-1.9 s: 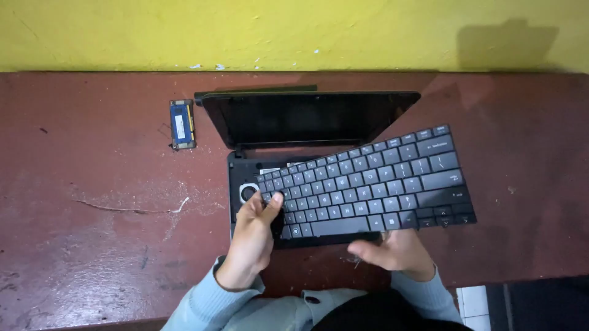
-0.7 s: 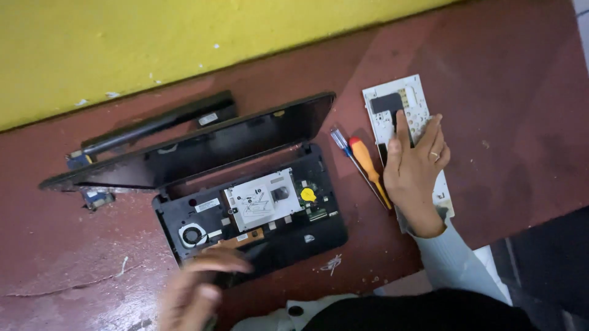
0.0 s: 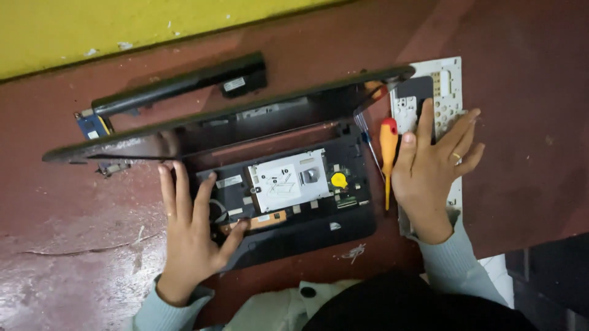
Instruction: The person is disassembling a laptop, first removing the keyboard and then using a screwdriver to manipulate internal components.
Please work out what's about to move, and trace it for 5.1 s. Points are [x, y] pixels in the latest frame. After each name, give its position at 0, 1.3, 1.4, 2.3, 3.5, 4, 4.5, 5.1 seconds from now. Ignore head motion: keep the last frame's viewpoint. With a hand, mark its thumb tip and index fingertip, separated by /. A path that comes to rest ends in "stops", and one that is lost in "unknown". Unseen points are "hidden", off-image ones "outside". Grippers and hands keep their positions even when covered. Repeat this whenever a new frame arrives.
orange screwdriver with red cap: [388, 158] [458, 186] [423, 194] [373, 181] [369, 168] [374, 169] [374, 175] [372, 164]
left hand: [246, 222]/[214, 177] [235, 218]/[214, 175] [236, 217]/[214, 175] [238, 219]/[213, 177] [354, 226]/[376, 186] [357, 199]/[362, 191] [366, 214]/[352, 188] [361, 207]/[358, 191]
right hand: [414, 135]/[429, 100] [464, 202]/[527, 216] [424, 217]/[454, 242] [344, 206]/[351, 208] [376, 194]/[375, 182] [380, 204]/[373, 186] [358, 224]/[372, 194] [381, 192]/[382, 181]

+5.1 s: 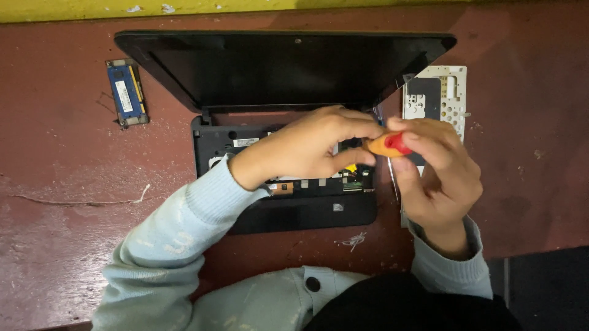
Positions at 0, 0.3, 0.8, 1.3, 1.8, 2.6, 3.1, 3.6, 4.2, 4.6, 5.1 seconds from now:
orange screwdriver with red cap: [384, 145] [387, 136] [366, 116] [295, 160] [267, 184] [455, 191] [423, 185] [411, 170] [403, 176] [407, 170] [407, 165]
left hand: [379, 167]/[376, 154] [382, 160]/[395, 140] [379, 148]/[384, 135] [328, 177]/[333, 161] [301, 195]/[298, 176] [342, 236]/[342, 185] [329, 223]/[330, 191] [328, 228]/[329, 192] [367, 169]/[400, 145] [405, 185]/[413, 162] [408, 185]/[402, 155]
right hand: [399, 152]/[403, 138] [448, 142]/[464, 110] [374, 149]/[371, 131] [439, 170]/[434, 160] [427, 180]/[426, 160] [442, 195]/[486, 175] [398, 184]/[433, 173] [394, 173]/[432, 152] [403, 197]/[414, 172] [406, 185]/[416, 167] [417, 175]/[421, 160]

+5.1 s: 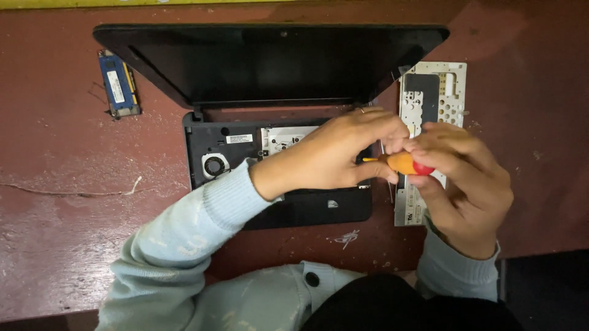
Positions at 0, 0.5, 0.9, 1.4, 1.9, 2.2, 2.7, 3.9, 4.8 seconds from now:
orange screwdriver with red cap: [400, 163] [400, 164] [400, 163] [402, 163] [403, 161] [400, 168] [405, 161] [392, 148] [366, 156]
left hand: [401, 184]/[396, 152] [396, 181]/[394, 156] [396, 184]/[392, 158] [399, 190]/[395, 152] [390, 178]/[403, 167] [393, 202]/[403, 158] [393, 175]/[396, 163] [406, 174]/[399, 141] [391, 168]/[386, 129]
right hand: [410, 174]/[415, 158] [409, 177]/[412, 162] [404, 173]/[414, 151] [412, 171]/[413, 153] [417, 167]/[415, 162] [399, 179]/[406, 163] [418, 168]/[421, 157] [391, 163]/[392, 151] [424, 174]/[422, 163]

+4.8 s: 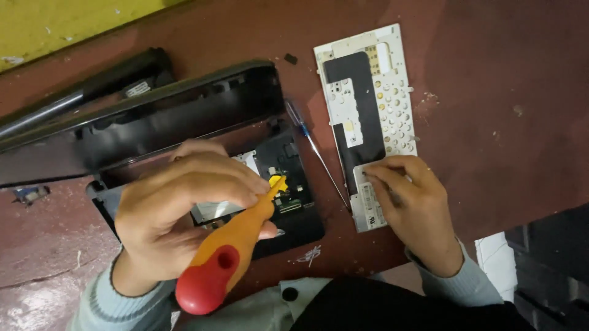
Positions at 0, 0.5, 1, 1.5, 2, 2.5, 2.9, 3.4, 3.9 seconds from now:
orange screwdriver with red cap: [235, 241] [289, 323] [298, 264] [276, 256] [260, 268] [272, 251] [275, 249] [272, 263] [271, 249]
left hand: [281, 233]/[252, 200] [270, 301]/[280, 287] [230, 268]/[233, 251] [228, 270]/[229, 256] [249, 265]/[253, 238] [277, 261]/[279, 252] [285, 259]/[289, 238] [280, 265]/[263, 251] [274, 270]/[286, 243]
right hand: [373, 178]/[366, 167] [323, 316]/[345, 276] [305, 261]/[316, 282] [272, 272]/[291, 254] [280, 281]/[265, 295] [289, 262]/[282, 257] [289, 275]/[279, 267] [271, 311]/[267, 273] [285, 261]/[279, 249]

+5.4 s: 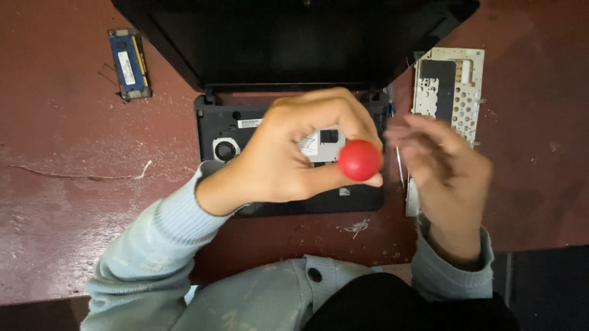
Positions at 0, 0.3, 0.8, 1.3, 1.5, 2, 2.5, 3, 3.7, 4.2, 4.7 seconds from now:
orange screwdriver with red cap: [361, 160] [344, 172] [322, 184] [265, 209] [262, 211] [323, 273] [348, 194] [326, 187] [311, 185] [317, 174] [318, 178]
left hand: [383, 175]/[360, 161] [376, 197]/[354, 165] [365, 208]/[357, 165] [304, 217]/[295, 187] [301, 217]/[287, 189] [307, 249]/[321, 246] [282, 207]/[283, 195] [278, 206]/[280, 197] [302, 199]/[316, 181] [310, 185]/[317, 174] [317, 187]/[314, 168]
right hand: [406, 149]/[407, 119] [375, 163]/[371, 138] [418, 149]/[410, 147] [440, 171]/[451, 154] [438, 171]/[446, 153] [311, 296]/[324, 283] [347, 204]/[372, 198] [313, 211]/[344, 185] [321, 203]/[307, 182] [332, 181]/[322, 170] [319, 222]/[324, 171]

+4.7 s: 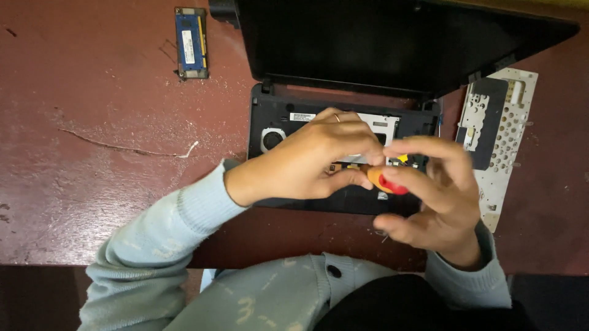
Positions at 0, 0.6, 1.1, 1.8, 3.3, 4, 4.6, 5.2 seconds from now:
orange screwdriver with red cap: [379, 177] [380, 173] [379, 176] [380, 177] [339, 170] [374, 171] [350, 237] [325, 183]
tiny black screw: hidden hidden hidden hidden [488, 180] [470, 182] [470, 182] hidden
left hand: [373, 186]/[377, 168] [375, 192]/[386, 172] [371, 188]/[379, 173] [371, 190]/[378, 171] [371, 187]/[373, 161] [395, 185]/[397, 161] [290, 216]/[294, 188] [261, 199]/[268, 186]
right hand: [375, 221]/[388, 172] [392, 183]/[394, 174] [402, 188]/[385, 175] [396, 189]/[391, 171] [493, 184]/[493, 178] [494, 185]/[492, 171] [339, 262]/[340, 215] [330, 207]/[339, 182]

